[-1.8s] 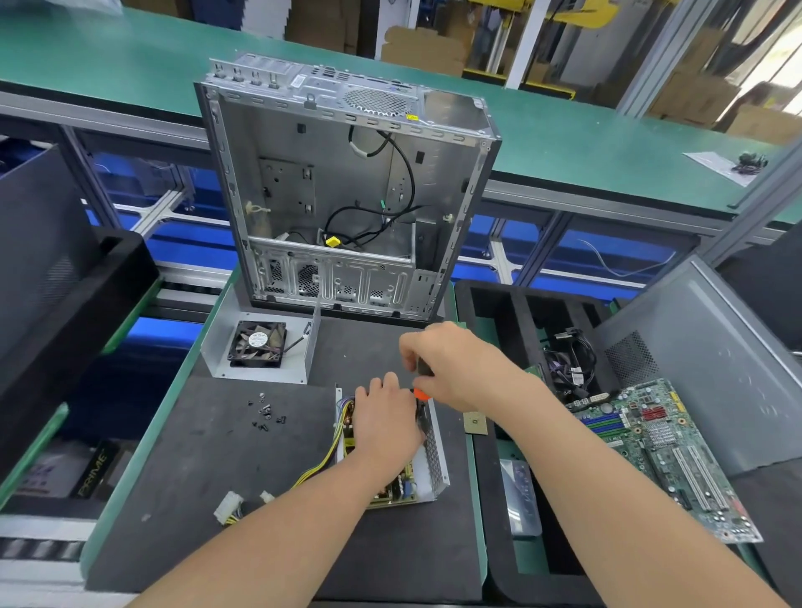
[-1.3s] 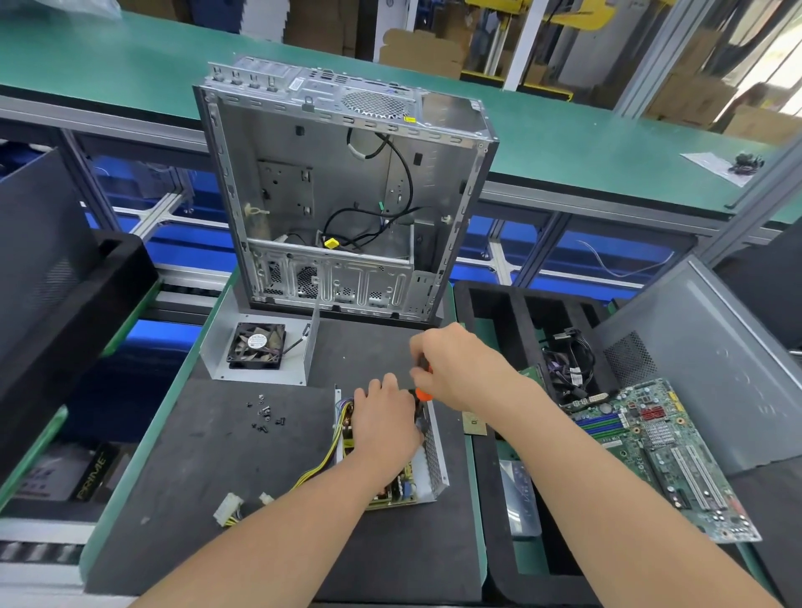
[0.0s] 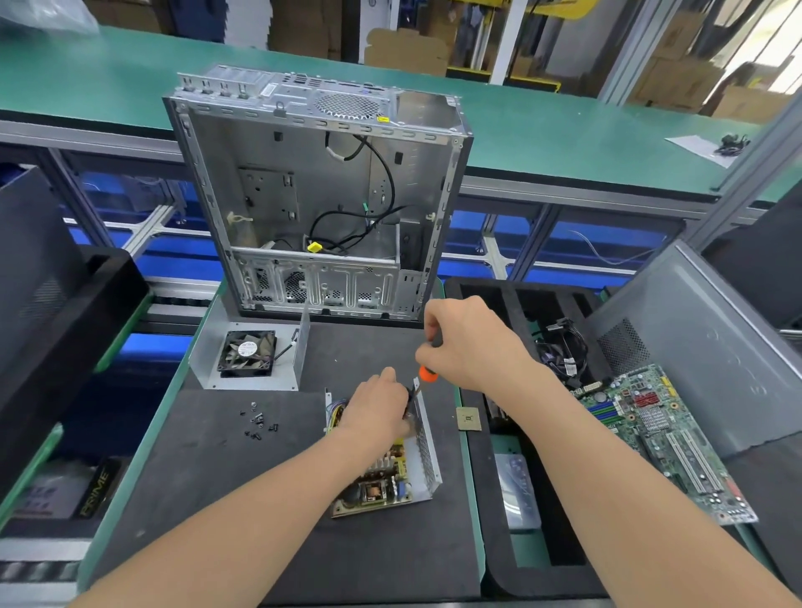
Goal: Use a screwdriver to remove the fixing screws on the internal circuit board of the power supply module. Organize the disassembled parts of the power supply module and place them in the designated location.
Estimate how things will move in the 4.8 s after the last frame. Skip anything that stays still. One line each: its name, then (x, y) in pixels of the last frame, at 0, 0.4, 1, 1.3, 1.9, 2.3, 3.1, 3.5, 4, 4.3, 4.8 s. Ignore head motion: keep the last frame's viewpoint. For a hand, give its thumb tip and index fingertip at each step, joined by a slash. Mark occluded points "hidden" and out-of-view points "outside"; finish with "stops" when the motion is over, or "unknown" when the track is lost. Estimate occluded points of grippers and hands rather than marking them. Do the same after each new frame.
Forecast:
orange and black screwdriver: (429, 369) (438, 367) (404, 353) (393, 359) (426, 357) (458, 429) (446, 493) stops
power supply circuit board with yellow wires: (373, 466) (373, 466) (373, 466) (373, 466) (373, 466) (373, 466) (367, 463) (366, 462) (365, 457) (360, 435) (359, 423)
small screw: hidden hidden (273, 392) (268, 426) hidden hidden hidden hidden hidden hidden hidden
left hand: (400, 419)/(390, 408) (398, 405)/(398, 407) (290, 404)/(288, 401) (265, 439)/(265, 431) (290, 400)/(294, 406) (336, 394)/(327, 385) (355, 492)/(335, 384) (348, 444)/(337, 380) (357, 477)/(344, 386) (351, 455)/(344, 382) (340, 429)/(340, 380)
right hand: (429, 345)/(435, 339) (436, 342)/(443, 337) (405, 340)/(414, 331) (399, 345)/(407, 339) (427, 350)/(455, 360) (460, 439)/(476, 448) (360, 495)/(358, 410) (366, 492)/(368, 422) (362, 472)/(370, 436) (361, 448)/(361, 392) (356, 434)/(361, 388)

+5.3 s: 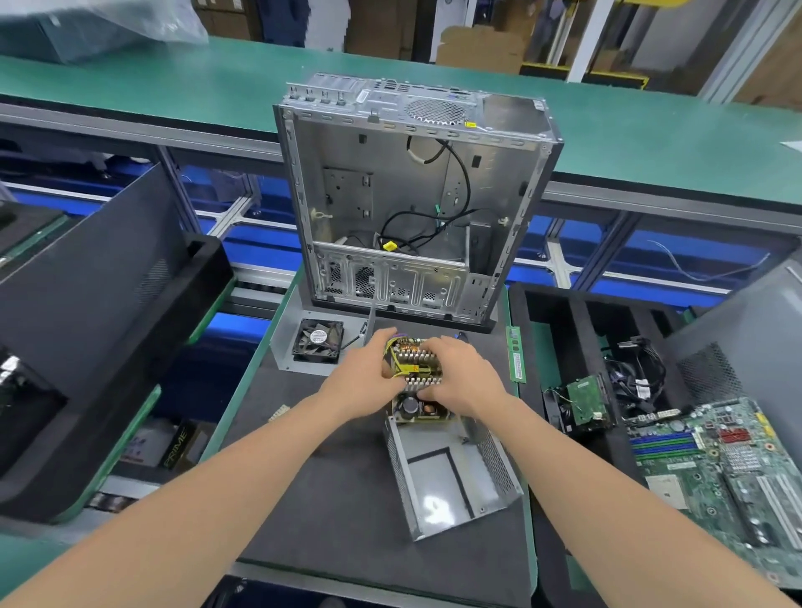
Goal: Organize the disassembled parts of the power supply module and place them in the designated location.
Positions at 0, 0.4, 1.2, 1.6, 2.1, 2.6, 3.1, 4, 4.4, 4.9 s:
orange and black screwdriver: hidden hidden hidden hidden hidden hidden (553, 468) (505, 432) (262, 495) outside
power supply circuit board with yellow wires: (417, 377) (431, 366) (443, 362) (456, 362) (454, 360) (460, 355) stops
gray metal power supply tray with vent holes: (449, 474) (449, 474) (449, 474) (449, 474) (449, 474) (428, 479) (400, 463) stops
left hand: (402, 379)/(400, 329) (410, 343)/(417, 312) (429, 306)/(435, 297) (431, 304)/(439, 283) (419, 345)/(425, 309) (377, 415)/(377, 399) (501, 398)/(512, 393) (484, 462)/(506, 452) (237, 538)/(251, 511) outside
right hand: (414, 393)/(419, 345) (427, 372)/(437, 330) (439, 364)/(455, 326) (451, 367)/(463, 326) (457, 355)/(471, 330) (467, 414)/(483, 434) (543, 435)/(559, 442) (490, 455)/(481, 446) (244, 520)/(232, 519) outside

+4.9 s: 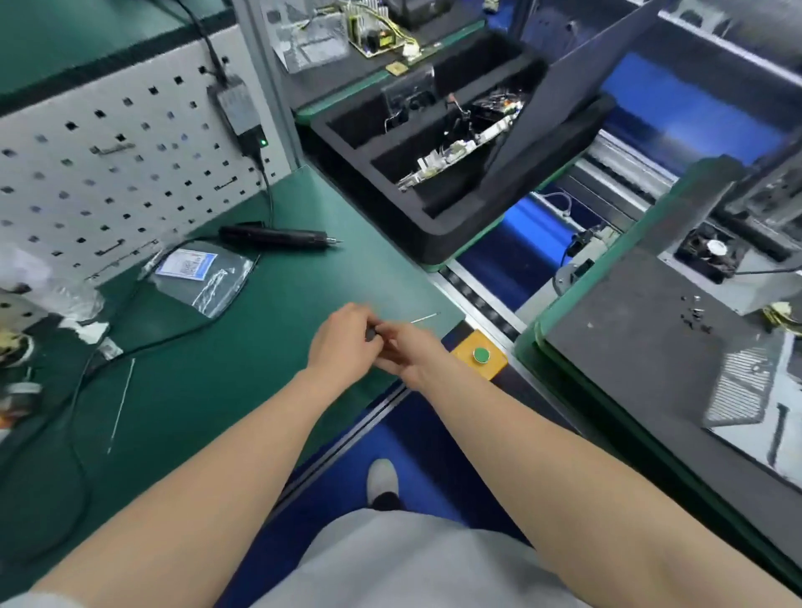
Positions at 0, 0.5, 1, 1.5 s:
orange and black screwdriver: (380, 330) (333, 347) stops
left hand: (376, 339)/(381, 330) (328, 347)/(328, 334) (476, 350)/(474, 344) (475, 350)/(482, 349)
right hand: (376, 337)/(371, 333) (349, 352)/(351, 352) (491, 362)/(494, 361) (480, 357)/(491, 362)

